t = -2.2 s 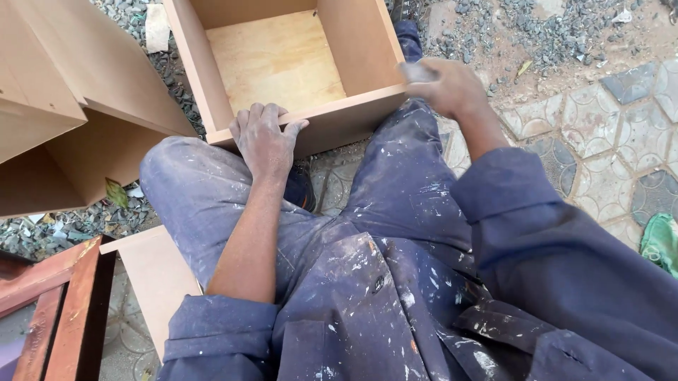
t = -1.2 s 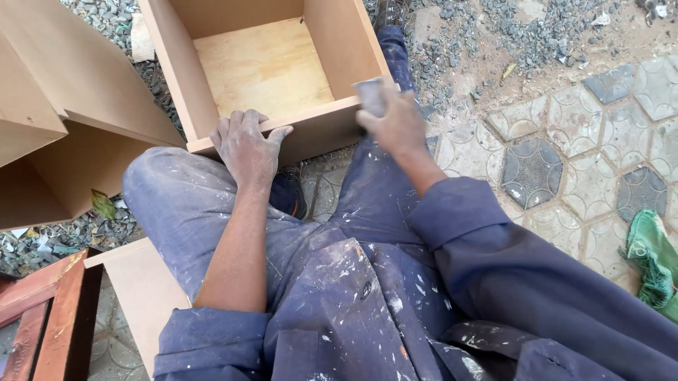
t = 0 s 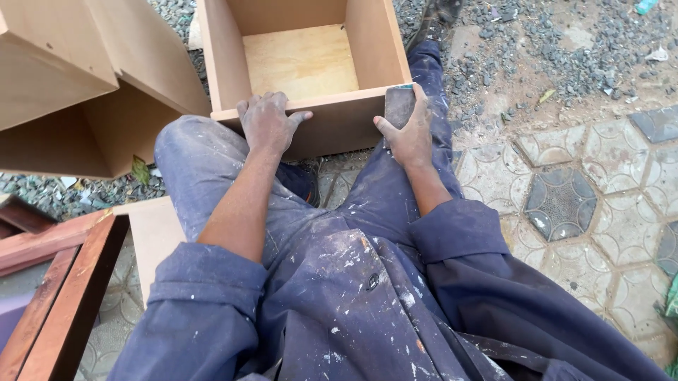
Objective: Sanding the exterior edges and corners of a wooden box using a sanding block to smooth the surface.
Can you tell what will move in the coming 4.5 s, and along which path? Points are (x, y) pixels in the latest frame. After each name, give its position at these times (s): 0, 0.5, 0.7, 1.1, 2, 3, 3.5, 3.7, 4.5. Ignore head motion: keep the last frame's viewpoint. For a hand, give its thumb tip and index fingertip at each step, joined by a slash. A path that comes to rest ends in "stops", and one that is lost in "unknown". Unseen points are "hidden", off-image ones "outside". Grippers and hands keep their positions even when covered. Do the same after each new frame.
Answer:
gray sanding block: (399, 107) (394, 109) (372, 109) (354, 117) (410, 91) (421, 99) (367, 108) (405, 94) (382, 106)
left hand: (309, 116)/(287, 109) (305, 115)/(284, 109) (313, 120)/(290, 112) (309, 120)/(287, 111) (331, 147)/(310, 100) (329, 135)/(318, 104) (304, 111)/(292, 105) stops
right hand: (375, 118)/(416, 81) (370, 125)/(411, 89) (351, 128)/(391, 88) (344, 135)/(371, 95) (398, 105)/(431, 78) (401, 116)/(440, 76) (358, 128)/(378, 89) (387, 114)/(408, 84) (373, 124)/(391, 87)

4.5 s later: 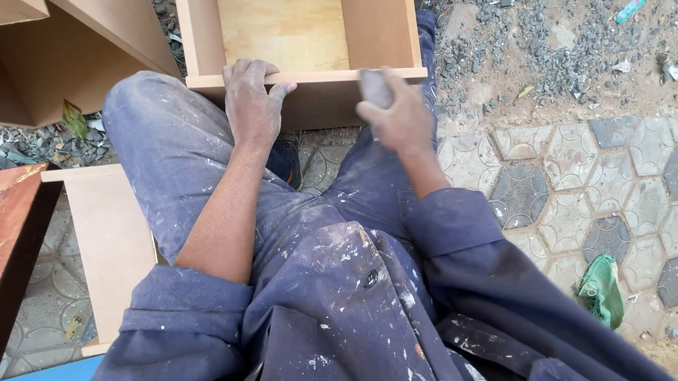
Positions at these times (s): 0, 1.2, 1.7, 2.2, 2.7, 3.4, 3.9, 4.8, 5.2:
gray sanding block: (375, 89) (414, 84) (382, 91) (406, 85) (401, 85) (379, 89) (317, 100) (414, 81) (421, 84)
right hand: (363, 109)/(387, 68) (399, 102)/(422, 66) (371, 110)/(393, 67) (393, 102)/(420, 63) (387, 101)/(415, 64) (366, 110)/(389, 67) (308, 124)/(331, 71) (398, 96)/(432, 63) (404, 98)/(441, 63)

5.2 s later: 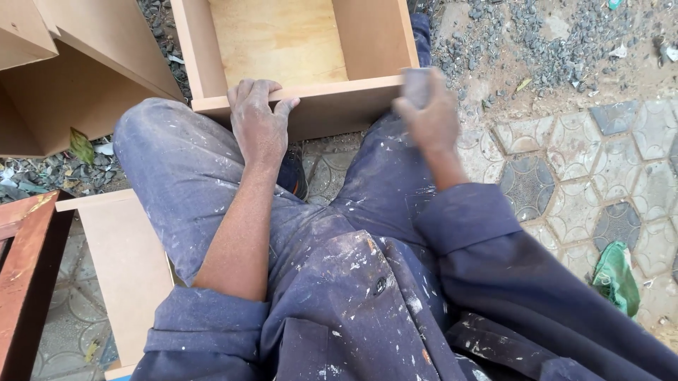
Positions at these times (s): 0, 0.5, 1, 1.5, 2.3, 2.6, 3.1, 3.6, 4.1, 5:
gray sanding block: (416, 88) (321, 105) (386, 82) (397, 71) (301, 86) (384, 80) (418, 84) (438, 91) (431, 92) (392, 95)
left hand: (291, 103)/(279, 92) (293, 100)/(280, 94) (298, 103)/(281, 97) (280, 102)/(278, 90) (290, 102)/(261, 94) (287, 102)/(261, 96) (288, 104)/(259, 97) (288, 106)/(259, 97) (290, 106)/(261, 97) (294, 106)/(264, 97)
right hand: (400, 103)/(435, 66) (310, 131)/(335, 78) (378, 105)/(387, 71) (396, 70)/(395, 73) (319, 90)/(297, 82) (385, 78)/(380, 80) (419, 102)/(428, 66) (432, 111)/(441, 78) (420, 113)/(436, 78) (388, 113)/(393, 84)

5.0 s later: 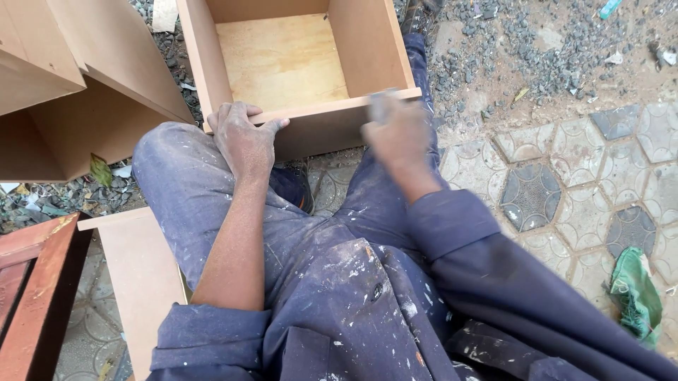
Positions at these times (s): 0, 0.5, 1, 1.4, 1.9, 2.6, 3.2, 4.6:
gray sanding block: (380, 109) (470, 95) (421, 107) (412, 120) (415, 120) (408, 127) (403, 119) (405, 100)
left hand: (287, 123)/(259, 116) (286, 121)/(259, 115) (287, 121)/(259, 115) (328, 121)/(305, 115) (356, 112)/(329, 108) (357, 113)/(333, 108) (360, 117)/(335, 104) (266, 127)/(251, 117)
right hand: (377, 126)/(381, 99) (443, 87)/(486, 84) (408, 93)/(431, 100) (430, 81)/(414, 90) (415, 90)/(401, 101) (416, 87)/(400, 97) (409, 96)/(405, 100) (393, 123)/(423, 81)

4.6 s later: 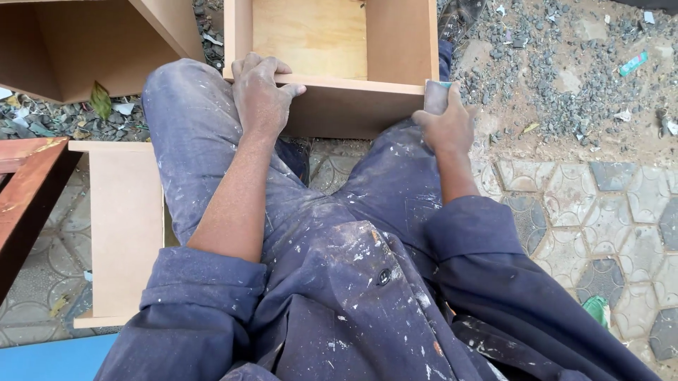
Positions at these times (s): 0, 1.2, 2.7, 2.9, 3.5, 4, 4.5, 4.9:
gray sanding block: (436, 98) (433, 99) (296, 81) (361, 81) (370, 86) (308, 83) (296, 80) (385, 84)
left hand: (299, 89)/(287, 75) (298, 86)/(286, 76) (286, 84)/(276, 52) (304, 89)/(282, 57) (304, 93)/(285, 63) stops
right hand: (420, 118)/(457, 84) (413, 117)/(453, 85) (305, 94)/(303, 78) (359, 96)/(357, 83) (374, 103)/(373, 86) (314, 105)/(311, 76) (302, 95)/(302, 80) (389, 98)/(395, 91)

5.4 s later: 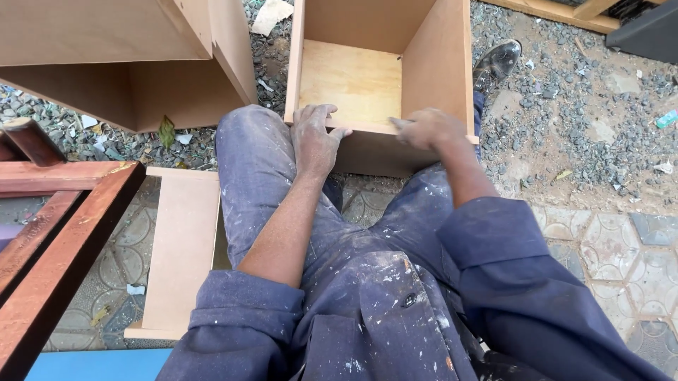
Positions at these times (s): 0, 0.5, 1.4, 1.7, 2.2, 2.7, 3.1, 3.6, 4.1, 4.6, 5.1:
gray sanding block: (402, 126) (386, 129) (440, 143) (367, 136) (391, 136) (443, 146) (415, 143) (387, 138) (436, 141) (468, 149) (481, 153)
left hand: (350, 133)/(336, 113) (349, 136)/(340, 122) (354, 135)/(340, 123) (349, 135)/(338, 123) (353, 137)/(340, 123) (379, 166)/(379, 131) (351, 148)/(347, 121) (350, 133)/(344, 122) (349, 133)/(345, 122) (349, 131)/(344, 120) (348, 138)/(343, 117)
right hand: (403, 139)/(404, 130) (389, 138)/(393, 130) (429, 167)/(452, 138) (370, 162)/(378, 126) (386, 161)/(398, 133) (430, 169)/(452, 140) (408, 169)/(422, 133) (385, 165)/(395, 131) (419, 159)/(437, 131) (453, 167)/(480, 143) (474, 171)/(489, 149)

